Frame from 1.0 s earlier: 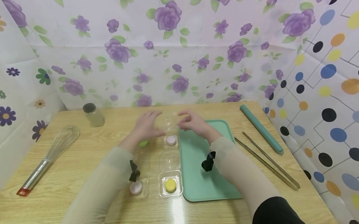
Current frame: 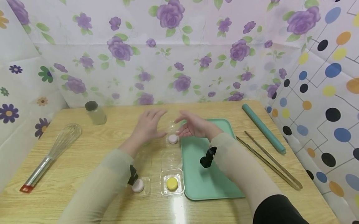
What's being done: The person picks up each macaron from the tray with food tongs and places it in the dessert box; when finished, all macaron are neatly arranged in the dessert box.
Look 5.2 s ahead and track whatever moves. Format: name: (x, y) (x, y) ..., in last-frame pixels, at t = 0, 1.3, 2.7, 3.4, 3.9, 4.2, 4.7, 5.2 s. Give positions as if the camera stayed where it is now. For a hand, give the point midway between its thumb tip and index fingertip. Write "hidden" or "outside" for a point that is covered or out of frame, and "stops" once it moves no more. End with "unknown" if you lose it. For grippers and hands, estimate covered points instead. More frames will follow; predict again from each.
clear plastic dessert box lid: (171, 124) (172, 128) (173, 138) stops
clear plastic dessert box lid: (172, 160) (172, 160) (172, 160) (172, 160) (172, 160) (172, 160) (171, 158) (172, 153)
left hand: (165, 122) (166, 127) (166, 136) (165, 133) (159, 149) (159, 156) (162, 155) (164, 149)
right hand: (175, 117) (174, 127) (175, 137) (176, 134) (180, 144) (177, 152) (176, 154) (176, 148)

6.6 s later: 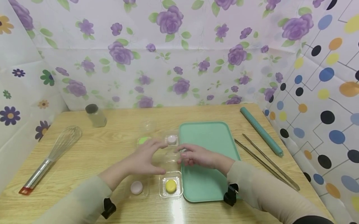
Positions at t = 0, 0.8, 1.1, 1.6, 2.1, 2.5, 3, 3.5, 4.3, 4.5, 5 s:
clear plastic dessert box lid: (171, 159) (171, 167) (171, 176) (170, 184) (171, 185) (172, 181) stops
left hand: (165, 156) (165, 165) (164, 173) (163, 182) (165, 183) (165, 180) (165, 181) (151, 166) (130, 159) (131, 157) (132, 153)
right hand: (176, 151) (175, 165) (175, 172) (175, 182) (175, 182) (174, 179) (175, 178) (163, 162) (147, 158) (148, 156) (147, 152)

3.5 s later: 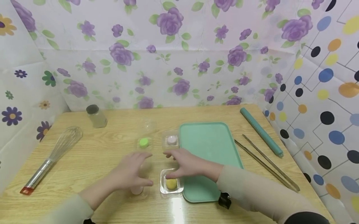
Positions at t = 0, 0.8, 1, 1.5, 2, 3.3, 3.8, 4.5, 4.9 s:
clear plastic dessert box lid: (141, 162) (140, 164) (140, 161) (141, 158) (141, 156) (140, 156) (139, 162) (136, 178) (136, 184)
left hand: (151, 166) (130, 160) (132, 158) (132, 153) (134, 153) (134, 150) (134, 160) (132, 175) (132, 182)
right hand: (163, 163) (148, 158) (148, 156) (147, 152) (148, 151) (145, 151) (143, 161) (141, 174) (141, 181)

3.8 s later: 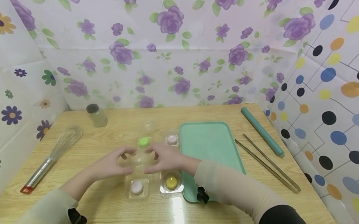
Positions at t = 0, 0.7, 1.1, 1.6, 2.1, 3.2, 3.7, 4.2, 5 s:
clear plastic dessert box lid: (139, 162) (136, 177) (136, 183) stops
left hand: (134, 159) (132, 175) (132, 181) (133, 184) (134, 183) (132, 153) (136, 134) (138, 126) (142, 127)
right hand: (143, 161) (141, 174) (141, 181) (142, 183) (142, 182) (154, 146) (157, 130) (153, 126) (152, 128)

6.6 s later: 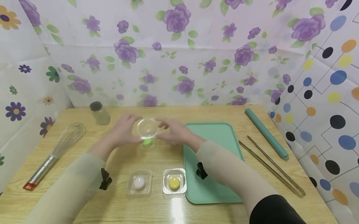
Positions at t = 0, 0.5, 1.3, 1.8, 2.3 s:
clear plastic dessert box lid: (148, 128) (148, 128) (148, 132) (147, 134) (147, 136)
right hand: (154, 127) (156, 120) (153, 126) (150, 131) (150, 134)

